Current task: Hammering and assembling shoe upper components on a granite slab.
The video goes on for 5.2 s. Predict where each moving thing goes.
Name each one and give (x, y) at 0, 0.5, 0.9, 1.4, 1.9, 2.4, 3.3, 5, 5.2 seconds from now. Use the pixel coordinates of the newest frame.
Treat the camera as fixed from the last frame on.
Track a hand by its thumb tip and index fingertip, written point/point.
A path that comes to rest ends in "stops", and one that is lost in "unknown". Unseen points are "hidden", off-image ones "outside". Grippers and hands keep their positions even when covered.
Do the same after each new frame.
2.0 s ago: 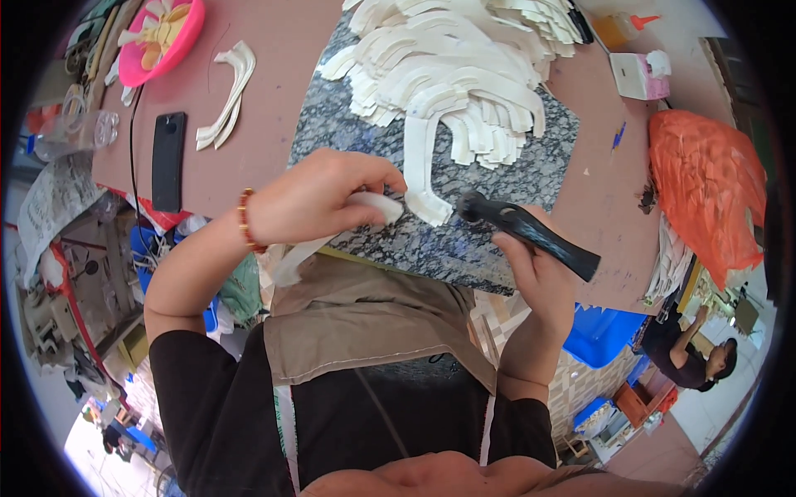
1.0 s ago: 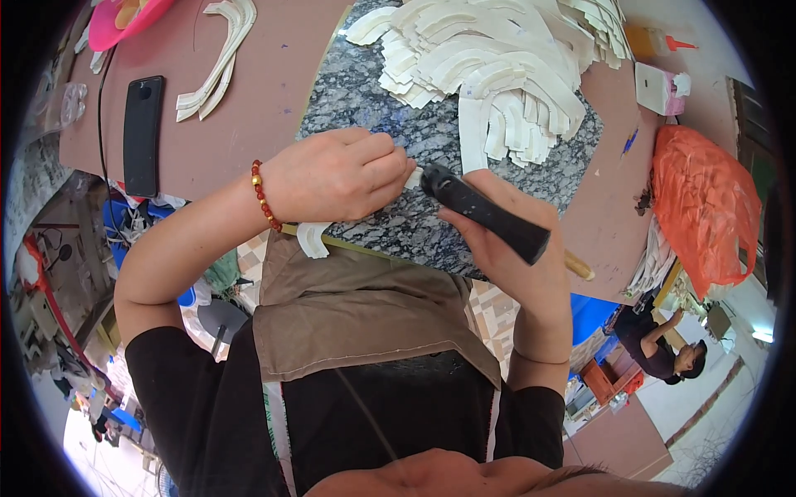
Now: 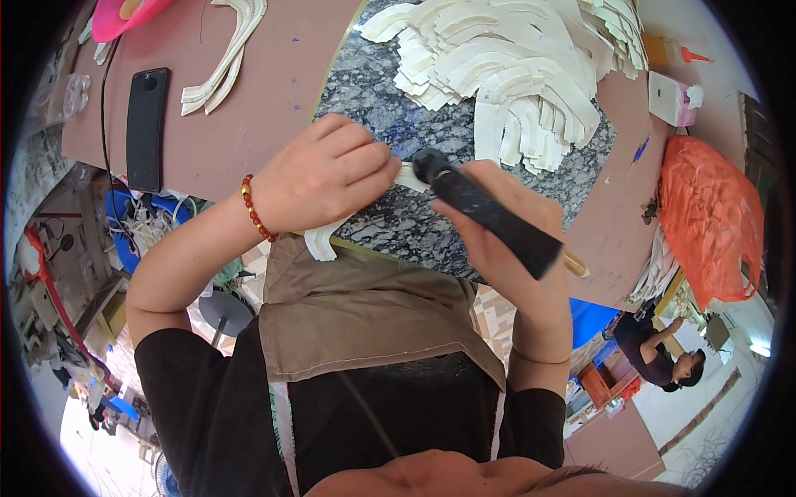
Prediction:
black-headed hammer with wooden handle: (490, 216) (475, 209) (474, 205) (464, 209) (451, 213) (530, 199) (471, 197) (479, 212) (470, 209)
curved white shoe upper strip: (342, 221) (359, 206) (394, 179) (358, 205) (388, 185) (427, 174) (380, 169) (409, 188) (405, 187)
left hand: (370, 185)/(394, 165) (370, 189)/(383, 166) (359, 195)/(382, 171) (363, 193)/(376, 168) (360, 208)/(378, 180) (391, 173)/(407, 160) (340, 195)/(366, 172) (358, 182)/(378, 171) (357, 184)/(378, 171)
right hand: (437, 205)/(456, 187) (428, 204)/(448, 185) (431, 198)/(446, 179) (417, 203)/(438, 188) (411, 201)/(428, 185) (471, 194)/(490, 181) (427, 197)/(446, 181) (431, 210)/(450, 193) (421, 205)/(441, 188)

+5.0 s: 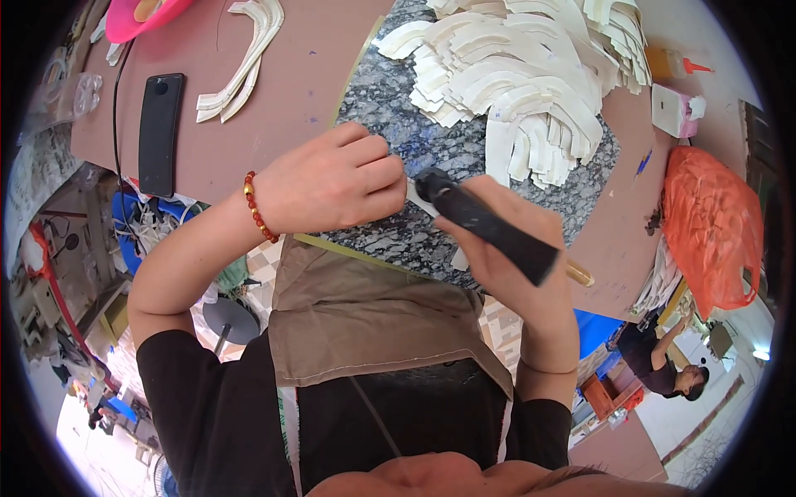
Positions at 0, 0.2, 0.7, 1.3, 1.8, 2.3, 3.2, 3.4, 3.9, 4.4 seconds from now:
black-headed hammer with wooden handle: (489, 225) (481, 222) (483, 216) (464, 219) (466, 215) (456, 216) (537, 223) (559, 223) (558, 231) (525, 178)
curved white shoe upper strip: (420, 201) (417, 200) (415, 196) (390, 191) (396, 191) (383, 198) (431, 203) (426, 207) (398, 170) (432, 185)
left hand: (371, 194)/(391, 184) (370, 196)/(391, 184) (372, 202)/(389, 184) (368, 204)/(378, 181) (365, 215)/(380, 190) (360, 217)/(362, 198) (382, 201)/(391, 167) (362, 211)/(364, 195) (359, 180)/(377, 176) (418, 194)/(428, 174)
right hand: (443, 223)/(461, 207) (434, 218)/(453, 202) (437, 215)/(455, 199) (423, 216)/(442, 202) (417, 212)/(434, 196) (412, 215)/(430, 201) (490, 220)/(504, 202) (514, 219)/(528, 202) (519, 228)/(533, 216) (483, 181)/(506, 169)

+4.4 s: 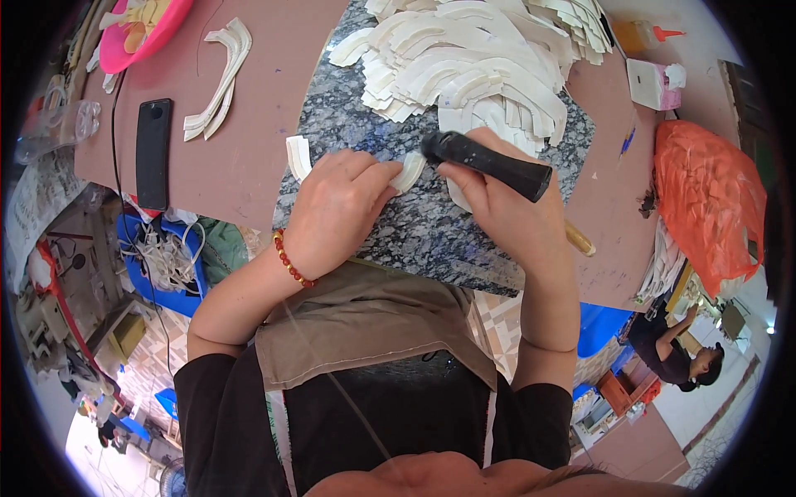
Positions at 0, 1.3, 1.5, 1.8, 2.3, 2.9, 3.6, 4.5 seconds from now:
black-headed hammer with wooden handle: (488, 163) (472, 198) (466, 204) (460, 214) (480, 177) (451, 159) (448, 168) (421, 216)
curved white shoe upper strip: (400, 181) (400, 184) (385, 191) (362, 194) (379, 170) (372, 159) (367, 166) (378, 149)
left hand: (388, 191)/(395, 171) (367, 212)/(387, 193) (351, 217)/(372, 197) (330, 217)/(338, 205) (354, 191)/(370, 171) (368, 174)/(370, 154) (348, 201)/(357, 180) (322, 225)/(337, 204)
right hand: (445, 170)/(467, 156) (431, 194)/(450, 179) (430, 208)/(443, 188) (423, 218)/(435, 200) (422, 182)/(439, 163) (403, 161)/(424, 150) (403, 163)/(420, 148) (379, 209)/(393, 192)

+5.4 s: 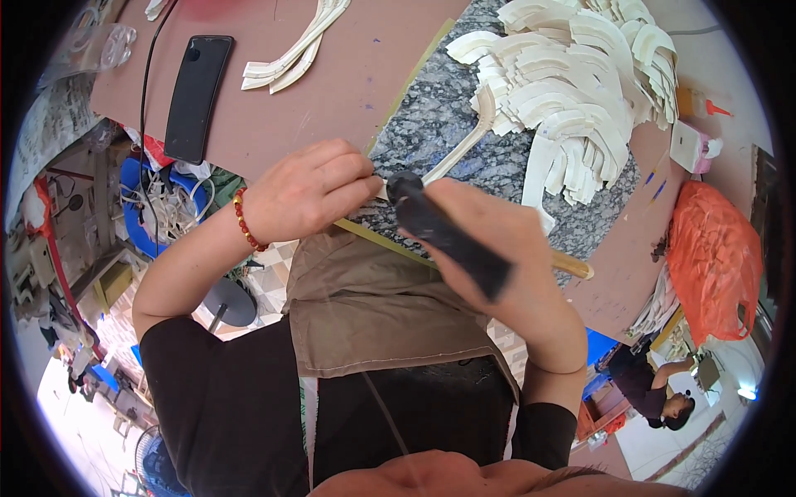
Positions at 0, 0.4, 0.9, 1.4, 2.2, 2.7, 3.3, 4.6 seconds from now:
black-headed hammer with wooden handle: (450, 237) (443, 217) (579, 218) (579, 255) (567, 258) (572, 260) (580, 128) (541, 251)
curved white shoe upper strip: (453, 157) (463, 151) (457, 142) (320, 20) (309, 35) stops
curved white shoe upper strip: hidden hidden hidden hidden hidden hidden (511, 102) (418, 211)
left hand: (356, 200)/(370, 182) (367, 194)/(352, 179) (433, 206)/(444, 177) (288, 54)/(299, 27) (514, 116)/(538, 89) (520, 114)/(533, 108) (496, 85)/(500, 78) (478, 195)/(496, 190)
right hand: (424, 233)/(431, 206) (425, 221)/(425, 192) (535, 220)/(543, 205) (553, 253)/(560, 244) (539, 250)/(548, 242) (543, 250)/(552, 243) (553, 113)/(574, 116) (511, 245)/(530, 234)

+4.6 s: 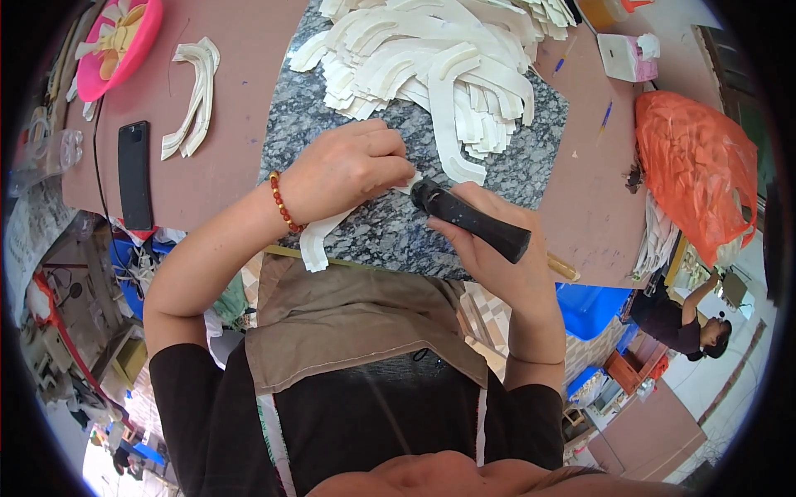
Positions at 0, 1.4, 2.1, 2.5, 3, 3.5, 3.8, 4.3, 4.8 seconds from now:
black-headed hammer with wooden handle: (471, 220) (466, 201) (455, 198) (459, 190) (451, 197) (447, 200) (442, 201) (411, 219) (394, 243)
curved white shoe upper strip: (336, 219) (350, 207) (347, 211) (368, 193) (386, 185) (376, 185) (378, 185) (358, 201) (372, 190)
left hand: (393, 185)/(406, 174) (365, 190)/(377, 173) (358, 189)/(373, 170) (359, 198)/(371, 179) (349, 204)/(369, 181) (353, 213)/(364, 189) (351, 218)/(365, 189) (337, 233)/(346, 206) (330, 251)/(335, 229)
right hand: (436, 224)/(452, 206) (421, 199)/(443, 186) (410, 196)/(431, 179) (413, 191)/(434, 174) (404, 197)/(423, 178) (402, 199)/(419, 182) (399, 202)/(414, 185) (378, 216)/(393, 197) (376, 239)/(377, 218)

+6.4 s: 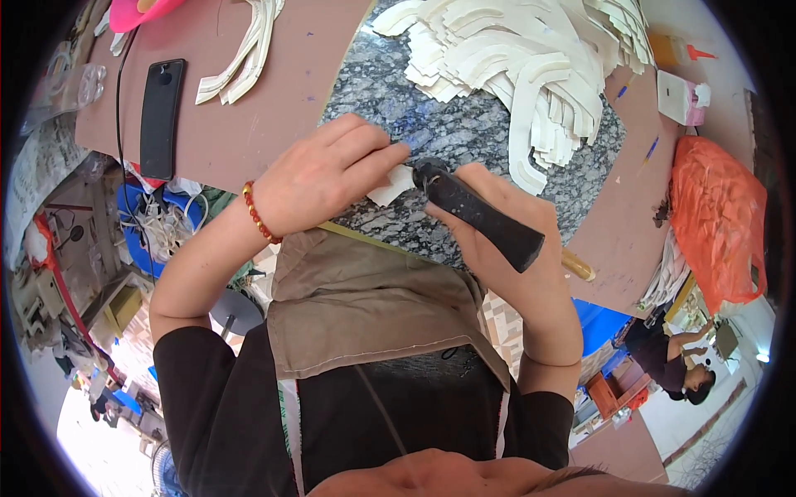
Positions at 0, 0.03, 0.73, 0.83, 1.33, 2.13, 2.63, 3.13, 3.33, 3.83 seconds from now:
black-headed hammer with wooden handle: (480, 216) (480, 215) (494, 211) (474, 214) (479, 211) (466, 214) (429, 233) (557, 212) (563, 220) (561, 224)
curved white shoe upper strip: (391, 185) (391, 184) (415, 180) (411, 182) (408, 179) (390, 190) (420, 174) (443, 195) (444, 205) (438, 175)
left hand: (372, 188)/(403, 163) (370, 186)/(401, 161) (369, 199)/(401, 171) (367, 196)/(397, 170) (374, 204)/(395, 182) (368, 208)/(376, 191) (370, 213)/(370, 197) (392, 192)/(399, 159) (386, 204)/(382, 181) (408, 179)/(409, 172)
right hand: (437, 207)/(456, 196) (439, 206)/(458, 195) (438, 202)/(460, 189) (433, 203)/(456, 190) (432, 202)/(453, 186) (423, 208)/(440, 195) (418, 221)/(423, 201) (507, 202)/(526, 190) (518, 209)/(535, 201) (517, 215)/(537, 206)

